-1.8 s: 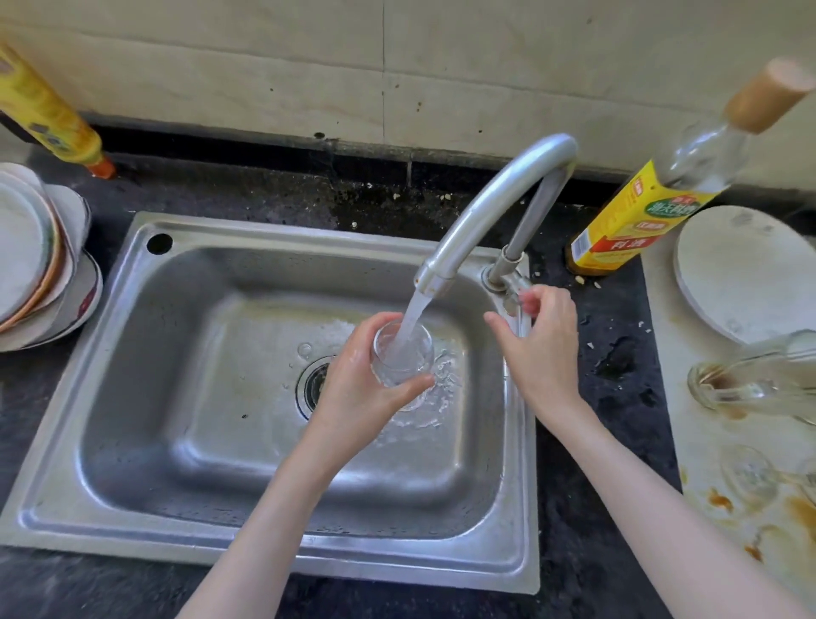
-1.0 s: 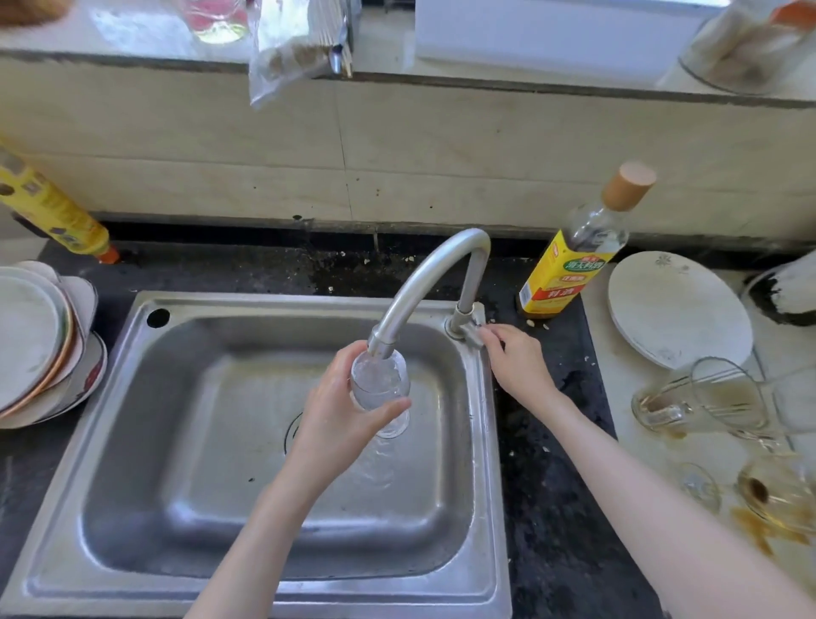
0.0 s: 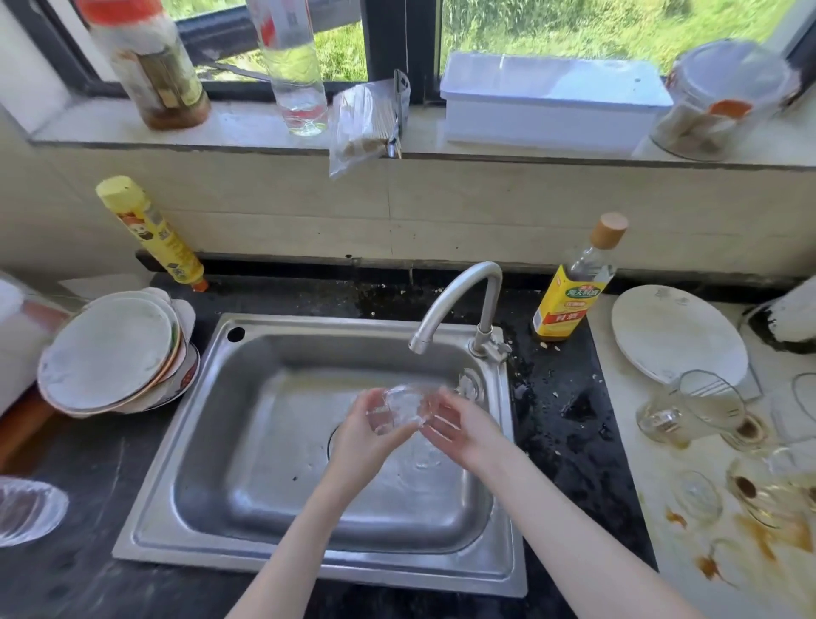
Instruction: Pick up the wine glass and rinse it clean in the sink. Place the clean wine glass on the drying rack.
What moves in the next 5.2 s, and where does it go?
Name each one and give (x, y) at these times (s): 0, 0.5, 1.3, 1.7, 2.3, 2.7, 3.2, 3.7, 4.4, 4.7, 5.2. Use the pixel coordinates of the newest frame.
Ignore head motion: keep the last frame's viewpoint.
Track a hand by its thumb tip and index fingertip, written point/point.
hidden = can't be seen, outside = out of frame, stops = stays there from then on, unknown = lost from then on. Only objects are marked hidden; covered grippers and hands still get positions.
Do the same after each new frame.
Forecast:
small clear wine glass: (403, 408) (445, 422) outside hidden hidden hidden hidden hidden hidden hidden hidden
left hand: (420, 424)/(392, 394) (402, 466)/(400, 436) outside/(444, 579) unknown
right hand: (433, 391)/(429, 395) (444, 405)/(437, 402) outside unknown

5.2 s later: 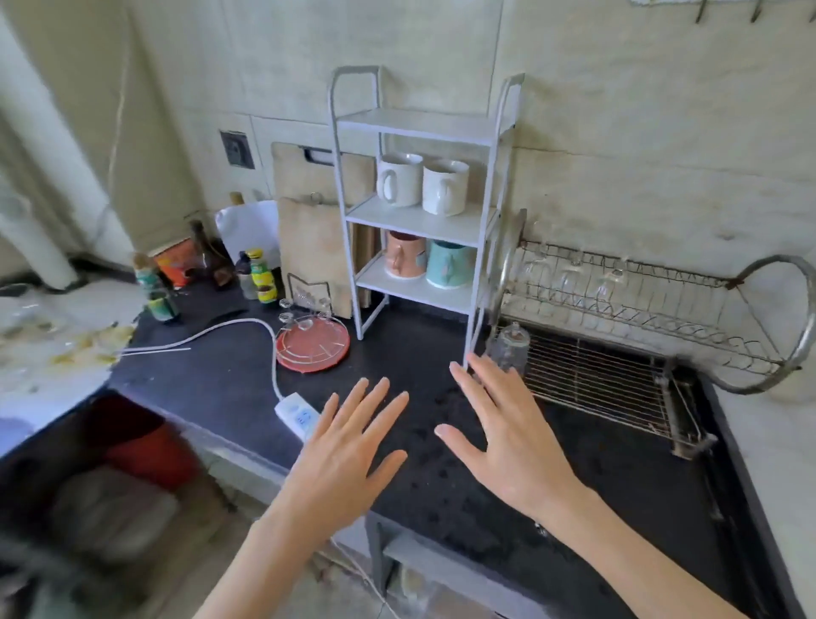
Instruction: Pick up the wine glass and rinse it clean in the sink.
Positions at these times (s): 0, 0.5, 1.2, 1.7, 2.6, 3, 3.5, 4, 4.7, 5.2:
clear stemmed wine glass: (43, 343) (43, 343) (43, 343) (43, 343) outside outside outside outside outside outside
left hand: (400, 452)/(399, 399) outside outside outside outside outside outside outside outside outside
right hand: (439, 417)/(452, 370) (7, 526)/(68, 460) outside outside outside outside outside outside outside outside

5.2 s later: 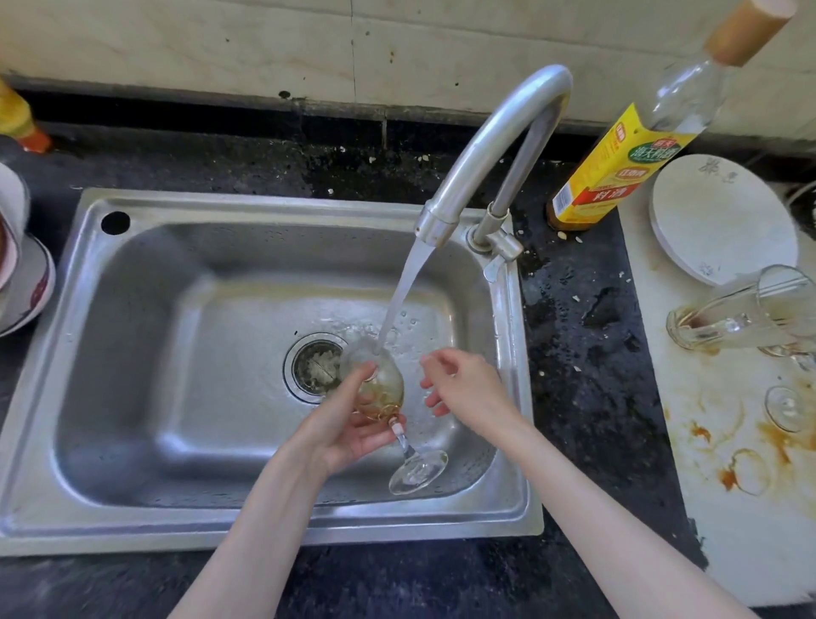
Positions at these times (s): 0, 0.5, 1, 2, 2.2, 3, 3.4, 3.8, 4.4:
clear stemmed wine glass: (381, 398) (394, 371) (399, 363) (382, 356) (382, 351) (390, 340) (384, 340) (385, 347) (392, 346)
left hand: (385, 366)/(384, 398) (417, 363)/(390, 347) (402, 366)/(387, 335) (375, 362)/(368, 348) (365, 321)/(358, 303) (339, 283)/(371, 294) (368, 291)/(367, 311) (389, 301)/(370, 298) (371, 288)/(366, 299)
right hand: (423, 354)/(417, 364) (424, 343)/(390, 360) (424, 335)/(386, 340) (391, 337)/(375, 372) (404, 322)/(362, 372) (414, 311)/(356, 355) (383, 309)/(349, 342) (400, 312)/(353, 369) (409, 316)/(365, 345)

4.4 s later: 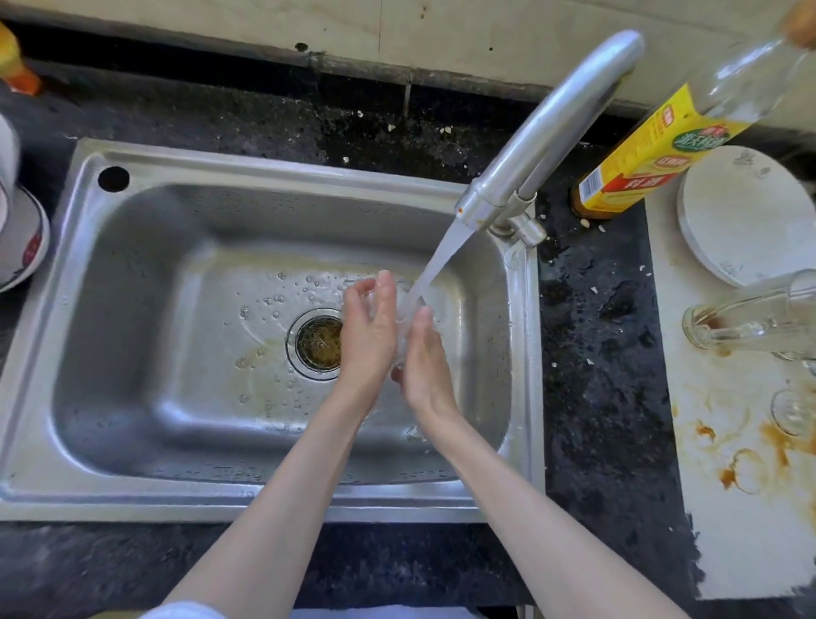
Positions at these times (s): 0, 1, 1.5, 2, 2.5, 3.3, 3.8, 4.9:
clear stemmed wine glass: (402, 327) (394, 323) (413, 316) (413, 316) (413, 340) (415, 328) (434, 321) (413, 323)
left hand: (388, 268)/(380, 278) (351, 271)/(374, 275) (380, 287)/(394, 266) (385, 291)/(382, 266) (367, 358)/(386, 338) (405, 350)/(410, 333) (432, 349)/(434, 345) (414, 355)/(431, 350)
right hand: (426, 299)/(376, 326) (422, 298)/(369, 321) (451, 296)/(399, 314) (448, 292)/(399, 311) (435, 299)/(445, 317) (427, 276)/(405, 311) (455, 280)/(432, 319) (427, 265)/(407, 311)

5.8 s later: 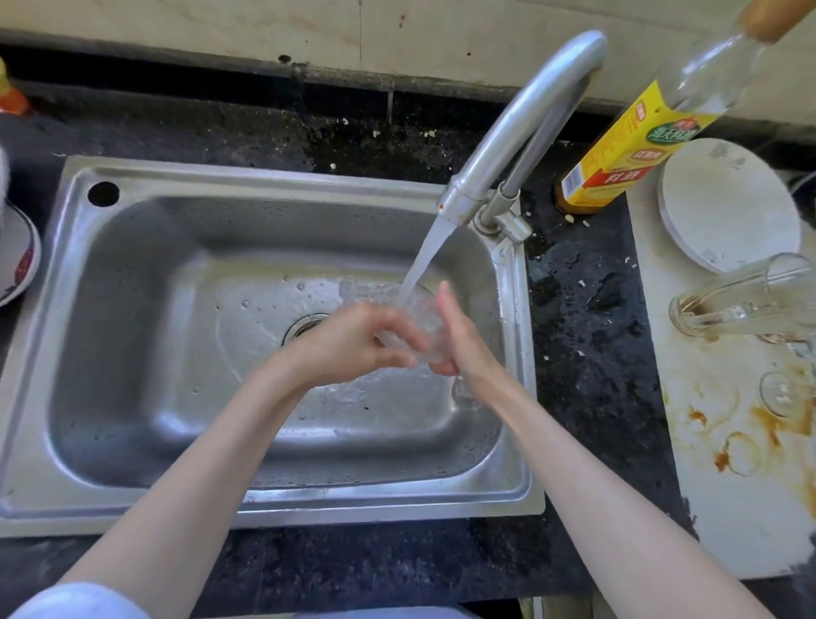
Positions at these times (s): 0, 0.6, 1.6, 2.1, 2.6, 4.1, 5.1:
clear stemmed wine glass: (426, 334) (421, 339) (410, 328) (408, 325) (411, 335) (371, 319) (342, 311)
left hand: (420, 362)/(428, 355) (396, 366)/(417, 366) (396, 361)/(396, 354) (400, 352)/(392, 346) (380, 365)/(399, 352) (311, 290)/(341, 321) (326, 256)/(308, 269)
right hand: (432, 283)/(398, 299) (435, 277)/(386, 337) (416, 281)/(380, 327) (420, 276)/(382, 333) (408, 275)/(376, 332) (391, 307)/(374, 308) (371, 357)/(376, 373)

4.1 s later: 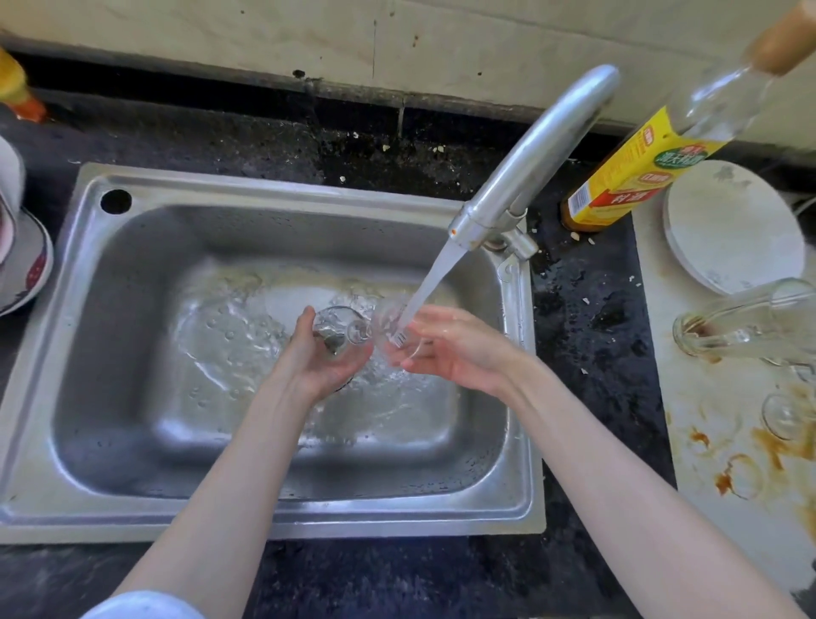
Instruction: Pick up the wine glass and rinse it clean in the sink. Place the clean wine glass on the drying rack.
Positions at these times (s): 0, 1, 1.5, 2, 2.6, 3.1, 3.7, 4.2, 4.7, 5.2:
clear stemmed wine glass: (376, 332) (348, 324) (408, 336) (420, 322) (441, 298) (407, 290) (440, 336) (460, 361) outside hidden
left hand: (317, 301)/(346, 331) (335, 271)/(315, 280) (438, 353)/(406, 291) (455, 356)/(423, 277) (475, 338)/(453, 259) (441, 289)/(387, 246) (432, 382)/(402, 332) (422, 400)/(401, 330) outside/(655, 611) unknown
right hand: (397, 322)/(380, 323) (376, 371)/(381, 387) (409, 373)/(401, 368) (499, 280)/(483, 277) (574, 218)/(533, 233) (464, 331)/(433, 357) (476, 305)/(469, 298) (465, 345)/(456, 335) outside unknown

